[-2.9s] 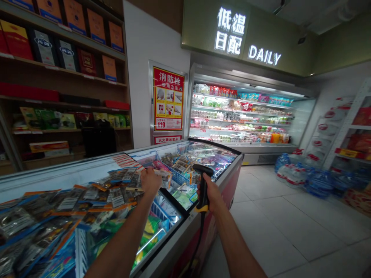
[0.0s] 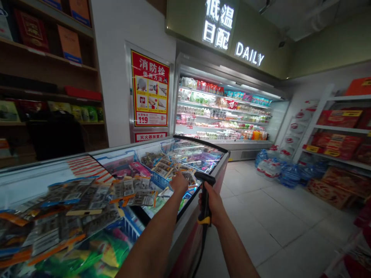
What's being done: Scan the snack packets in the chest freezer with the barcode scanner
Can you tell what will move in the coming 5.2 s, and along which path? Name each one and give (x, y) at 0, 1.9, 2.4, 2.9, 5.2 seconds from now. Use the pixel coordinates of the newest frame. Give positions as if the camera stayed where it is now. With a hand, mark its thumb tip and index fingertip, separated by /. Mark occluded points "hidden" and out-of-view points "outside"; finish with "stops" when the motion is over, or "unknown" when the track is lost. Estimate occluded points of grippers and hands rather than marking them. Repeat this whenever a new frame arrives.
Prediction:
black and yellow barcode scanner: (205, 195) (186, 184) (190, 182) (183, 188) (193, 187)
clear snack packet: hidden hidden hidden (156, 170) (169, 169)
left hand: (188, 180)/(181, 173) (156, 173)/(153, 171) (164, 174)/(156, 167) (153, 178)/(155, 173) (170, 179)/(170, 175)
right hand: (205, 181)/(201, 188) (185, 171)/(183, 179) (190, 170)/(187, 177) (183, 172)/(179, 180) (194, 172)/(189, 180)

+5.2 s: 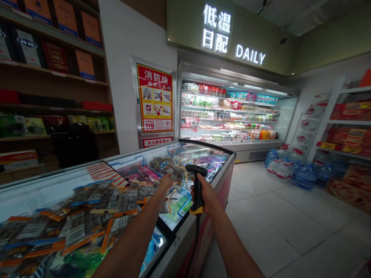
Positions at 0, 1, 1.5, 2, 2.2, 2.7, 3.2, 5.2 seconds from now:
black and yellow barcode scanner: (197, 188) (199, 185) (209, 182) (205, 189) (196, 191) (185, 195) (187, 189) (172, 186)
clear snack packet: hidden hidden (193, 175) (183, 167) (175, 166) (165, 164) (154, 170) hidden
left hand: (177, 182)/(176, 178) (166, 198)/(170, 192) (187, 177)/(189, 171) (188, 172)/(186, 170) (176, 167)/(173, 167) (163, 167)/(162, 165) (149, 172)/(150, 172) (158, 170)/(157, 168)
right hand: (198, 173)/(193, 181) (199, 171)/(194, 178) (210, 171)/(207, 177) (205, 175)/(201, 181) (196, 178)/(191, 185) (185, 180)/(180, 189) (186, 174)/(183, 182) (174, 172)/(169, 180)

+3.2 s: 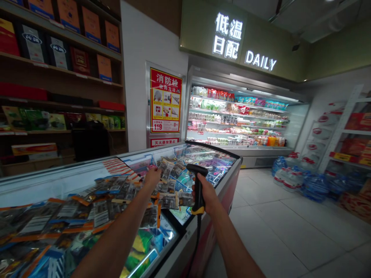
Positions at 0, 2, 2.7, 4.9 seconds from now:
black and yellow barcode scanner: (198, 187) (185, 183) (204, 179) (207, 187)
clear snack packet with blue edge: hidden (169, 161) (167, 181) hidden
left hand: (161, 169)/(162, 170) (169, 168)/(168, 166) (161, 174)/(163, 173) unknown
right hand: (198, 173)/(195, 180) (187, 170)/(182, 177) (205, 168)/(202, 174) (210, 174)/(204, 180)

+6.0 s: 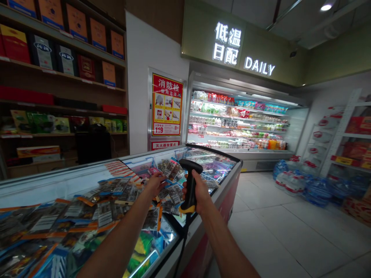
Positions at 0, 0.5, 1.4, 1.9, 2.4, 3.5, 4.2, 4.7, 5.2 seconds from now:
black and yellow barcode scanner: (190, 184) (199, 184) (221, 188) (213, 191) (209, 190) (225, 190) (187, 197) (175, 197) (145, 201)
clear snack packet: hidden hidden (201, 184) (182, 165) (166, 170) hidden hidden hidden hidden
clear snack packet: hidden hidden hidden hidden hidden (194, 168) (164, 175) (147, 181) hidden
left hand: (167, 177)/(163, 173) (157, 178)/(156, 174) (202, 179)/(197, 173) (183, 169)/(179, 160) (163, 173)/(158, 162) (193, 175)/(192, 172) (166, 185)/(166, 180) (148, 188)/(147, 181) (147, 186)/(152, 194)
right hand: (193, 169)/(187, 176) (201, 170)/(196, 176) (223, 177)/(218, 183) (212, 177)/(207, 183) (208, 176)/(205, 182) (226, 177)/(219, 182) (187, 178)/(181, 187) (172, 181)/(170, 190) (162, 187)/(162, 184)

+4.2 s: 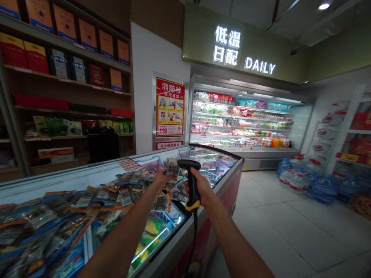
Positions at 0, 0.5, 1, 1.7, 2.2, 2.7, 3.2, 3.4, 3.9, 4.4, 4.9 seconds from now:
black and yellow barcode scanner: (192, 183) (182, 183) (158, 187) (160, 187) (162, 185) (160, 184) (154, 178) (155, 181) (158, 180) (158, 182) (160, 183)
clear snack packet: (172, 168) (157, 174) hidden hidden hidden hidden hidden hidden hidden hidden hidden
clear snack packet with blue edge: hidden hidden hidden (187, 173) (190, 173) (197, 173) hidden hidden hidden hidden hidden
clear snack packet with cream edge: hidden hidden hidden hidden hidden hidden (196, 178) (190, 174) (189, 174) (194, 172) (193, 167)
left hand: (174, 177)/(173, 173) (159, 179)/(157, 174) (159, 176)/(163, 183) (161, 177)/(166, 183) (166, 177)/(169, 185) (162, 175)/(166, 183) (158, 170)/(160, 178) (159, 173)/(160, 182) (161, 173)/(164, 181) stops
right hand: (192, 168)/(187, 176) (180, 171)/(178, 178) (171, 178)/(171, 176) (188, 169)/(191, 167) (192, 172)/(194, 168) (199, 173)/(199, 169) (198, 180)/(198, 179) (194, 173)/(196, 167) (188, 175)/(191, 166) (193, 172)/(195, 171) (193, 172)/(194, 170)

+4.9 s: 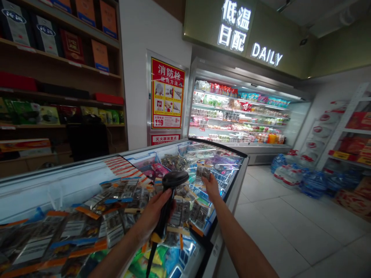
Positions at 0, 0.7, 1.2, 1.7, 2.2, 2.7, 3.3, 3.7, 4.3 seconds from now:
clear snack packet with cream edge: (203, 171) (202, 173) (202, 173) (211, 183) hidden hidden hidden hidden hidden
clear snack packet with cream edge: hidden hidden hidden (183, 194) (197, 183) (201, 180) (203, 179) hidden hidden
left hand: (172, 190)/(173, 201) (178, 188)/(181, 199) (177, 188)/(181, 196) (169, 184)/(172, 198) (170, 186)/(173, 198) (173, 188)/(178, 195) (170, 186)/(177, 194) (166, 184)/(171, 190) (166, 184)/(170, 191)
right hand: (202, 177)/(203, 174) (202, 178)/(202, 175) (203, 179)/(203, 175) (191, 185)/(194, 192) (202, 179)/(203, 179) (203, 181)/(205, 179) (203, 185)/(207, 179) unknown

